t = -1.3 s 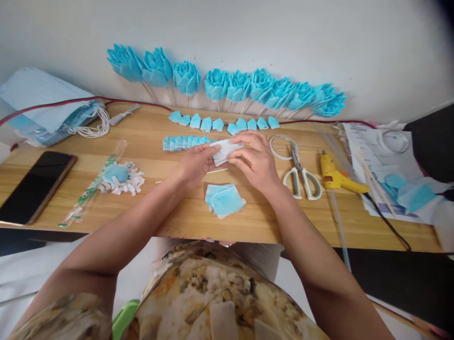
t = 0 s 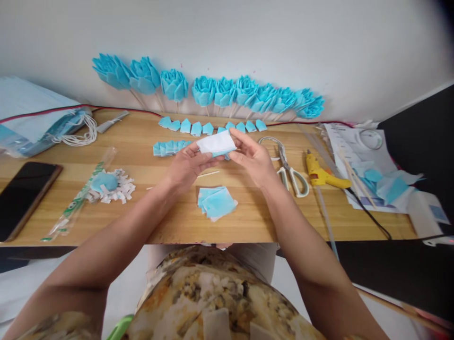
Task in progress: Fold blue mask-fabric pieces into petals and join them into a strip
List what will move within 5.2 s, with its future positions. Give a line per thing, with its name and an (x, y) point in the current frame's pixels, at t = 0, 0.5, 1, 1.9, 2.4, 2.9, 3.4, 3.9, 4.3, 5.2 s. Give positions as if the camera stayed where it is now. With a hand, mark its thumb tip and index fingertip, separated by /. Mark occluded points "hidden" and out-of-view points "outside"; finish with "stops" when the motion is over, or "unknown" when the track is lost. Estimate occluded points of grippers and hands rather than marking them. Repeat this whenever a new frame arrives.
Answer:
blue and white mask-fabric piece: (216, 144) (217, 145) (226, 139) (227, 165) (230, 168) (212, 143) (214, 143) (216, 145) stops
left hand: (216, 153)/(216, 142) (211, 148)/(205, 127) (219, 146)/(226, 149) (229, 164)/(223, 173) (231, 169)/(223, 177) (211, 146)/(211, 152) (217, 150)/(216, 158) (220, 153)/(218, 160) (214, 145)/(218, 156) (216, 150)/(212, 160)
right hand: (228, 154)/(225, 131) (228, 153)/(226, 135) (239, 143)/(244, 118) (223, 158)/(224, 159) (222, 156)/(221, 156) (222, 164)/(210, 149) (222, 156)/(220, 158) (225, 151)/(227, 151) (223, 153)/(223, 139) (228, 148)/(224, 145)

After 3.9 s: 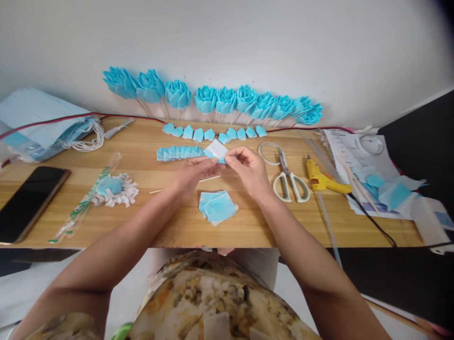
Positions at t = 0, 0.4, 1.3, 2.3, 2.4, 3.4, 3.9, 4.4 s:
blue and white mask-fabric piece: (216, 151) (219, 153) (216, 153) (217, 153) (217, 154) (224, 172) (221, 169) (219, 171)
left hand: (221, 158)/(219, 165) (215, 151)/(218, 162) (216, 156)/(213, 166) (216, 157)/(213, 168) (217, 156)/(213, 168) (225, 171)/(218, 181) (222, 164)/(217, 174) (224, 163)/(218, 171)
right hand: (225, 157)/(227, 157) (224, 159)/(223, 146) (228, 154)/(225, 151) (223, 162)/(224, 162) (224, 162)/(225, 159) (223, 165)/(226, 163) (224, 162)/(225, 158) (229, 167)/(223, 166)

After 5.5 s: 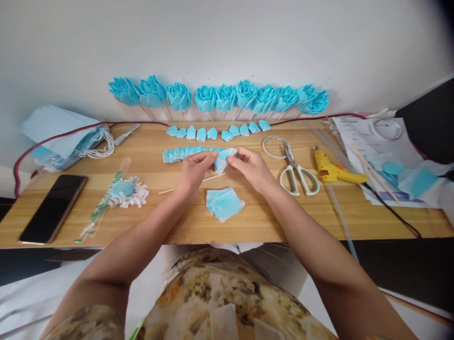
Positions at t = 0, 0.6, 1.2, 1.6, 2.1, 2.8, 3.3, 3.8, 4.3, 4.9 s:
left hand: (219, 152)/(218, 161) (216, 151)/(215, 163) (218, 154)/(219, 162) (218, 153)/(218, 165) (222, 155)/(220, 164) (221, 153)/(219, 162) (226, 159)/(221, 165) (223, 156)/(219, 164) (224, 154)/(222, 166) (219, 152)/(215, 162)
right hand: (227, 157)/(231, 161) (223, 164)/(224, 168) (230, 158)/(230, 163) (230, 154)/(230, 156) (225, 155)/(230, 165) (227, 159)/(235, 167) (225, 158)/(228, 162) (237, 144)/(231, 154) (226, 158)/(236, 165) (228, 164)/(218, 157)

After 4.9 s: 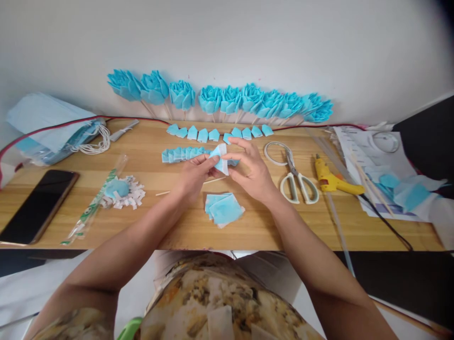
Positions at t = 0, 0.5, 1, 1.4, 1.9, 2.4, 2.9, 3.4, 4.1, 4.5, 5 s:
blue and white mask-fabric piece: (221, 158) (222, 156) (224, 157) (223, 159) (225, 168) (224, 166) (224, 160) (224, 160) (226, 170) (223, 168) (223, 165)
left hand: (222, 156)/(217, 166) (225, 158)/(219, 167) (225, 160)/(221, 168) (228, 164)/(221, 169) (235, 172)/(225, 176) (229, 166)/(224, 170) (228, 164)/(223, 167) (228, 164)/(223, 168) (235, 175)/(225, 176) (230, 168)/(224, 171) (232, 167)/(224, 169)
right hand: (230, 168)/(220, 161) (226, 164)/(228, 167) (226, 164)/(230, 166) (227, 164)/(231, 168) (227, 165)/(228, 164) (235, 162)/(222, 163) (237, 157)/(229, 145) (228, 166)/(230, 167) (227, 166)/(227, 164) (233, 163)/(221, 163) (236, 163)/(219, 163)

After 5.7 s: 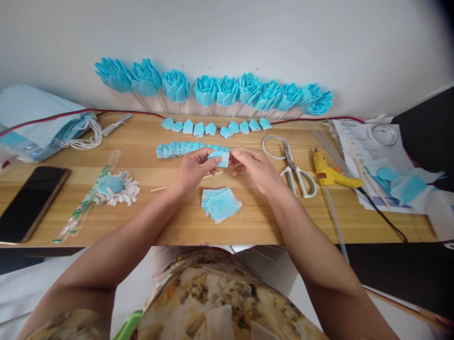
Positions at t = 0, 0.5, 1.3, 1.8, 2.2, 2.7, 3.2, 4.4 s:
left hand: (225, 158)/(219, 162) (218, 149)/(216, 163) (219, 152)/(216, 160) (221, 153)/(215, 162) (219, 153)/(215, 159) (219, 152)/(215, 158) (221, 156)/(217, 162) (222, 158)/(216, 162)
right hand: (230, 151)/(229, 162) (227, 158)/(231, 164) (226, 159)/(230, 164) (226, 157)/(226, 162) (221, 163)/(226, 164) (222, 160)/(225, 163) (223, 160)/(227, 162) (222, 164)/(227, 166)

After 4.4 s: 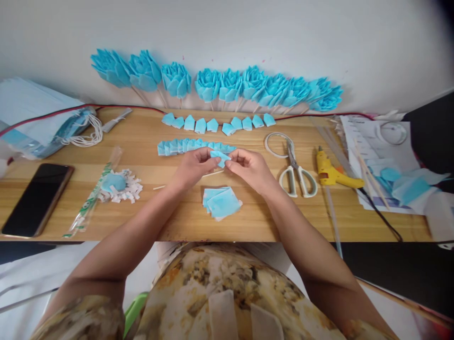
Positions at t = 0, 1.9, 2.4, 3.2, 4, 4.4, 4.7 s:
blue and white mask-fabric piece: (221, 159) (219, 156) (221, 158) (235, 187) (234, 193) (234, 187) (234, 181)
thin white tape roll: (277, 144) (277, 144) (277, 144) (245, 167) (239, 164) (236, 158) (231, 153)
white-handled scissors: (294, 170) (299, 170) (311, 177) (332, 176) stops
left hand: (224, 159)/(217, 162) (218, 160)/(214, 162) (220, 163)/(215, 164) (238, 188)/(231, 190) (239, 193)/(241, 194) (236, 188)/(237, 189) (232, 182)/(234, 184)
right hand: (224, 164)/(229, 166) (303, 167)/(301, 163) (301, 178)/(312, 168) (262, 185)/(257, 185) (265, 185)/(254, 186) (280, 175)/(256, 165) (263, 175)/(258, 176)

